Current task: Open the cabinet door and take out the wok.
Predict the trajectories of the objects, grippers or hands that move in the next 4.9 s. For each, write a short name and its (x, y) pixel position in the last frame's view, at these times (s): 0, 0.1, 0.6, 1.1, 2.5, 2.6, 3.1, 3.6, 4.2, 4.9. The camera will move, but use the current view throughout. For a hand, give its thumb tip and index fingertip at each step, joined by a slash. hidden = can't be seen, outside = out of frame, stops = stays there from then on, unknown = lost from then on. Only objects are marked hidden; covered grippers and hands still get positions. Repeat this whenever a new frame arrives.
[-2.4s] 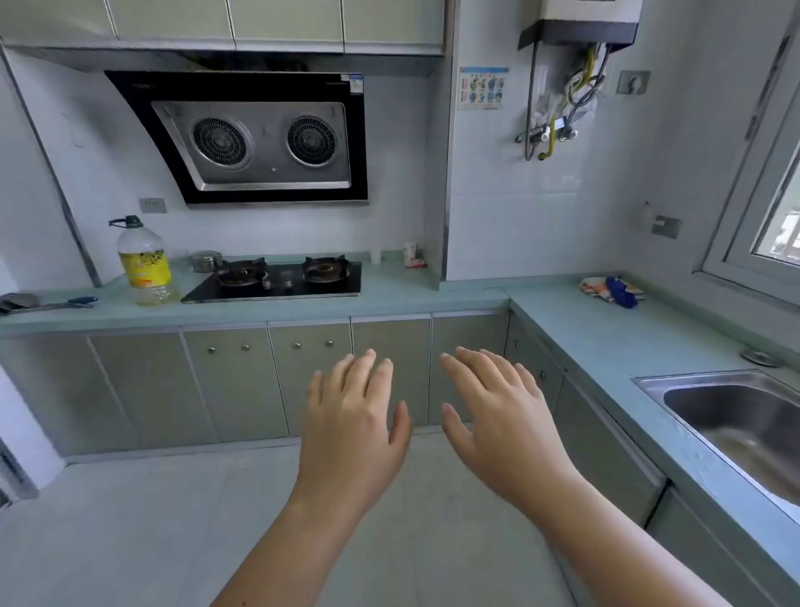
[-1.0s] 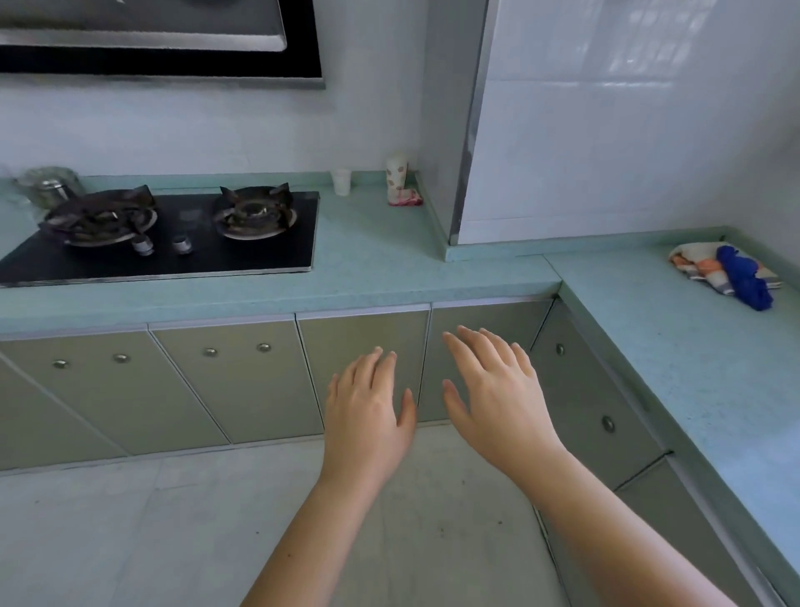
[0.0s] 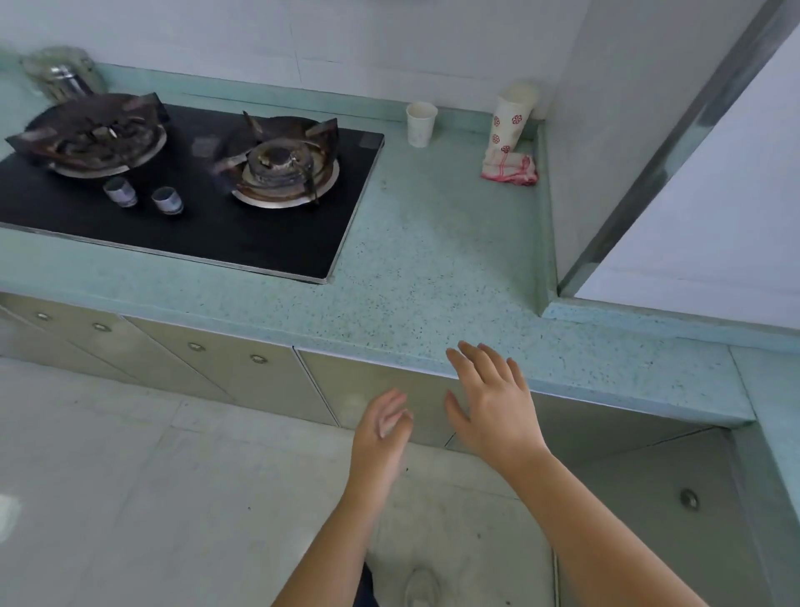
olive-green cabinet door: (369, 394) (369, 394) (369, 394) (364, 394) (370, 434) (363, 439) (333, 456) (289, 454) (264, 458) (319, 414)
left hand: (412, 413)/(405, 388) (418, 403)/(406, 382) (425, 378)/(402, 361) (420, 370)/(405, 358) (385, 446)/(373, 424) (379, 450)/(367, 430) (337, 469)/(323, 449) (275, 484)/(247, 456) (280, 476)/(247, 447) (375, 429)/(367, 409)
right hand: (453, 401)/(457, 360) (444, 393)/(448, 355) (430, 363)/(429, 346) (434, 358)/(429, 344) (418, 402)/(418, 363) (410, 401)/(412, 363) (386, 395)/(396, 353) (381, 399)/(393, 355) (388, 400)/(398, 361) (398, 422)/(407, 411)

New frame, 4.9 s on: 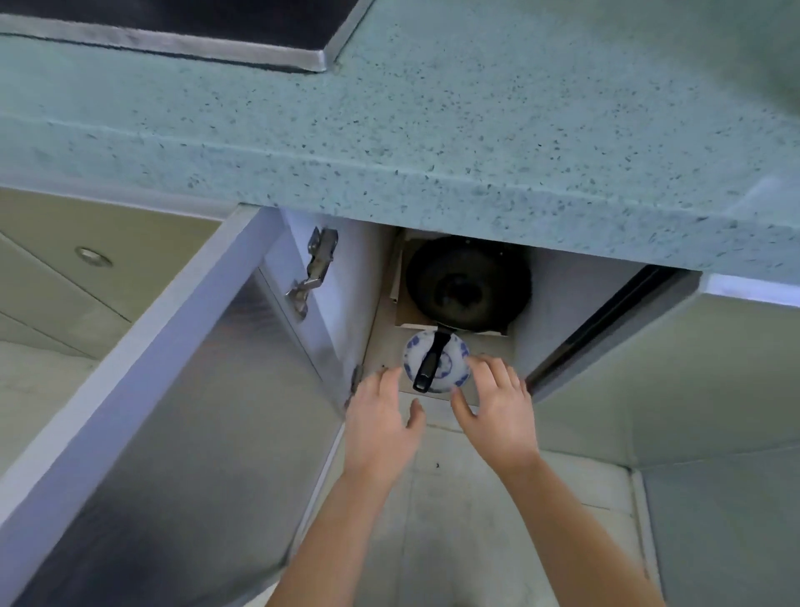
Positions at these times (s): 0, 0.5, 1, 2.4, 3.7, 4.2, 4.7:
black long-handled wok: (466, 284) (466, 284) (451, 354) (451, 355) (394, 474) hidden hidden
left hand: (416, 400)/(400, 367) (427, 362)/(417, 336) (440, 363)/(433, 343) (443, 378)/(442, 346) (430, 511)/(414, 456) outside outside
right hand: (456, 388)/(465, 371) (449, 359)/(459, 343) (435, 345)/(444, 333) (435, 340)/(434, 341) (407, 445)/(410, 446) (381, 587)/(384, 585) outside

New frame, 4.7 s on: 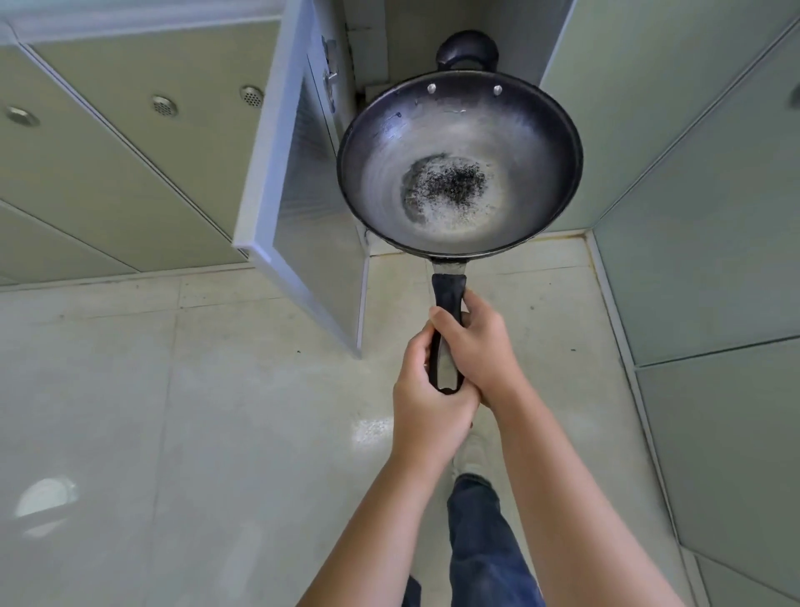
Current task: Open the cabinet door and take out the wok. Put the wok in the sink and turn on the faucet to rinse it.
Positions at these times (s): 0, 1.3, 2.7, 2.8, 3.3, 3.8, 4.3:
black long-handled wok: (459, 166) hidden hidden hidden outside outside outside

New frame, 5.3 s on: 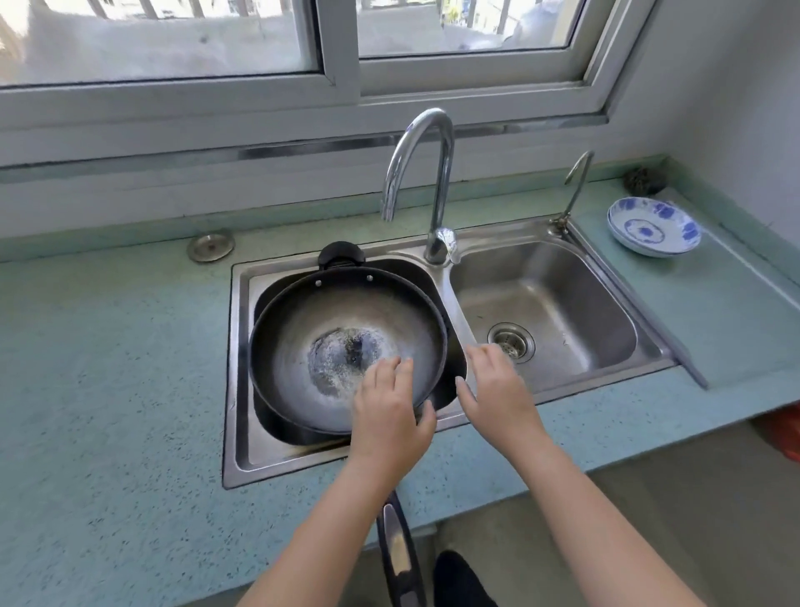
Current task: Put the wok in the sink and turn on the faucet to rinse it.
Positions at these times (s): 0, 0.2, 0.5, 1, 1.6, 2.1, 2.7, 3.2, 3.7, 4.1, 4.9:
left hand: (427, 402)/(408, 374) (447, 357)/(428, 337) (459, 330)/(442, 317) (460, 336)/(448, 324) (461, 340)/(447, 327) (451, 368)/(436, 349) (416, 489)/(392, 447) (420, 522)/(379, 484) (425, 533)/(387, 493) (399, 552)/(384, 523) (434, 532)/(407, 503)
right hand: (459, 376)/(467, 343) (474, 335)/(477, 304) (462, 291)/(459, 258) (452, 267)/(445, 245) (456, 260)/(446, 239) (460, 320)/(452, 290) (440, 443)/(434, 402) (409, 489)/(403, 452) (378, 497)/(380, 495) (354, 506)/(372, 511) (383, 492)/(396, 512)

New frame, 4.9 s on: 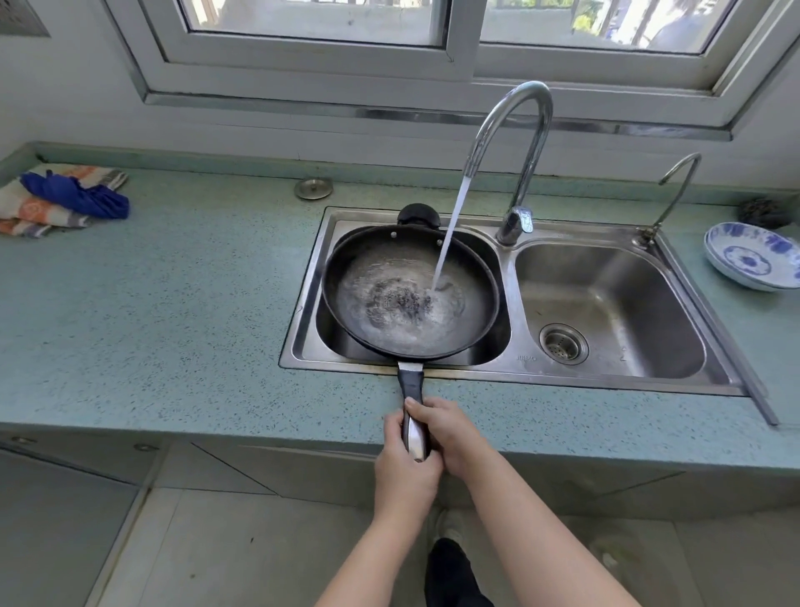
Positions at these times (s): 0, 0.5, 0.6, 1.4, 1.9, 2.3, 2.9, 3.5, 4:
black long-handled wok: (410, 293) (410, 290) (409, 291) (420, 291) (419, 288) (421, 279) (428, 270) (438, 269) (419, 279)
left hand: (438, 446)/(421, 414) (447, 446)/(418, 406) (441, 448)/(425, 413) (421, 454)/(411, 423) (414, 432)/(402, 417) (395, 441)/(390, 420) (397, 445)/(394, 419) (420, 444)/(413, 424) (419, 437)/(426, 434)
right hand: (403, 404)/(410, 418) (417, 403)/(409, 415) (408, 404)/(405, 417) (404, 398)/(390, 410) (396, 399)/(394, 409) (398, 383)/(373, 393) (398, 371)/(388, 379) (414, 372)/(414, 379) (411, 380)/(422, 385)

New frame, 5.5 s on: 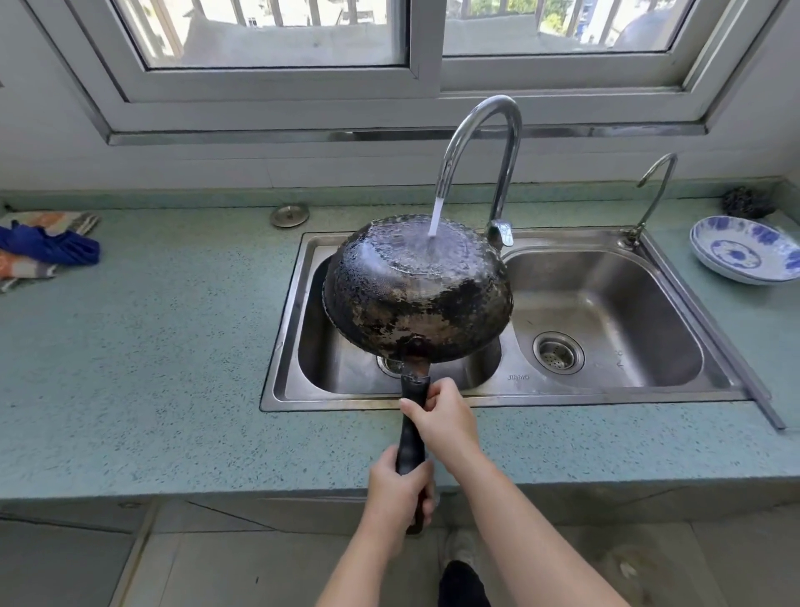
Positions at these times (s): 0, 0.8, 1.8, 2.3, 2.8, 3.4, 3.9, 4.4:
left hand: (429, 468)/(419, 468) (454, 466)/(447, 465) (466, 464)/(450, 471) (464, 469)/(439, 431) (462, 472)/(427, 427) (454, 472)/(427, 430) stops
right hand: (401, 396)/(424, 397) (425, 393)/(442, 395) (428, 401)/(447, 401) (426, 402)/(444, 400) stops

